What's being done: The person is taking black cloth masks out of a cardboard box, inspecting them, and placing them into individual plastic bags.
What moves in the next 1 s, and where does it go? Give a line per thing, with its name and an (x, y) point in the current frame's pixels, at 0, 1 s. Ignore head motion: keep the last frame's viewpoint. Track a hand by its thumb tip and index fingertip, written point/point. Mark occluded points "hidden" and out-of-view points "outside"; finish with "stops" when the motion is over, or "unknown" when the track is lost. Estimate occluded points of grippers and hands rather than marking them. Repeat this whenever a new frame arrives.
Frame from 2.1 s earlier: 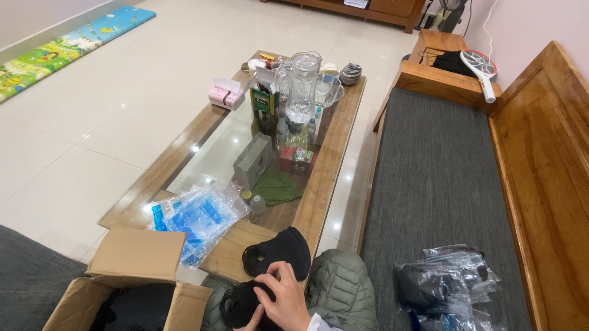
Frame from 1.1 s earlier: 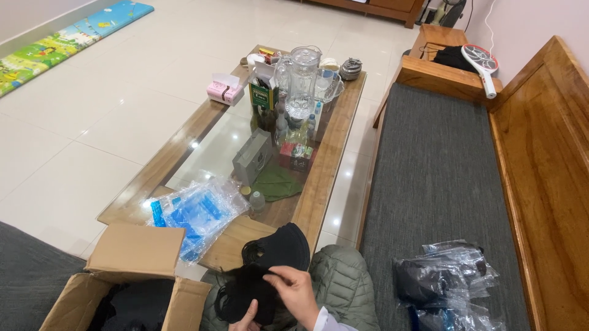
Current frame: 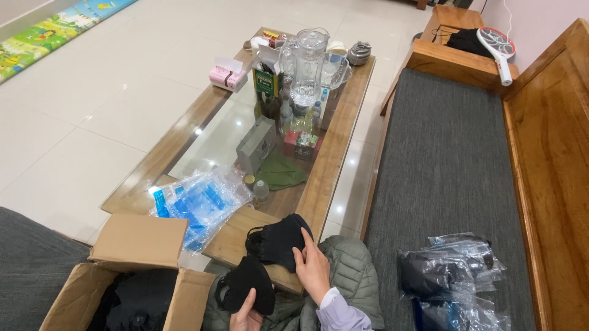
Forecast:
left hand: (251, 286)/(249, 278) (266, 294)/(251, 279)
right hand: (296, 249)/(303, 228) (266, 268)/(266, 253)

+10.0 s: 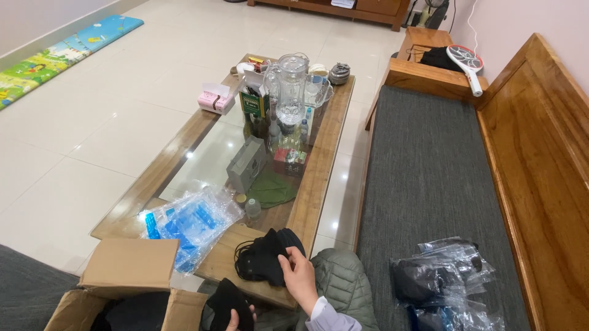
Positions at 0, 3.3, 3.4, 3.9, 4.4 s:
right hand: (280, 256)/(284, 255) (278, 254)/(279, 255) (281, 253)/(281, 254) (283, 252)/(285, 245) (278, 257)/(284, 242)

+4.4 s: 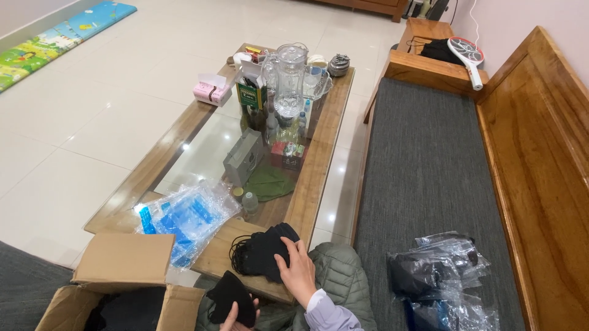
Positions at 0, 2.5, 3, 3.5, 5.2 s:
black cloth mask: hidden (258, 253) (260, 252) (263, 251) (270, 249)
right hand: (277, 254)/(282, 238) (273, 254)/(279, 261) (278, 251)/(281, 250) (280, 253)/(283, 239) (246, 283)/(245, 278)

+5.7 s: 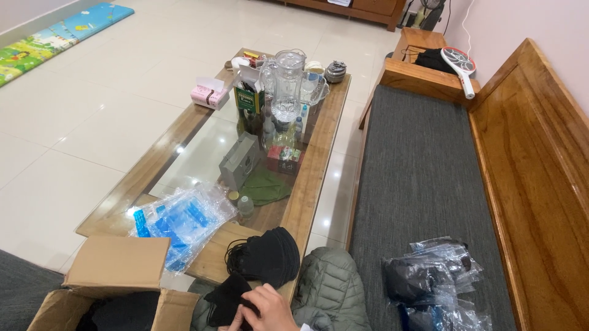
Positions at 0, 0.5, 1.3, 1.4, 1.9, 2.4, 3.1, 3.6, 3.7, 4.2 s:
black cloth mask: (236, 290) (233, 293) (259, 257) (261, 256) (265, 253) stops
right hand: (243, 305)/(244, 297) (248, 296)/(247, 290) (280, 259)/(282, 247) (277, 260)/(283, 242) (271, 262)/(277, 244) (271, 262)/(277, 244) (247, 302)/(248, 279) (246, 306)/(246, 295) (249, 302)/(248, 295) (255, 277)/(254, 272)

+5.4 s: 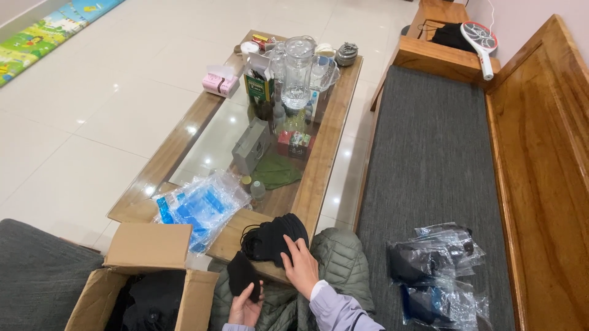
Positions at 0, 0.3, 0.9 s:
right hand: (282, 252)/(284, 235) (282, 252)/(284, 234) (258, 278)/(258, 264)

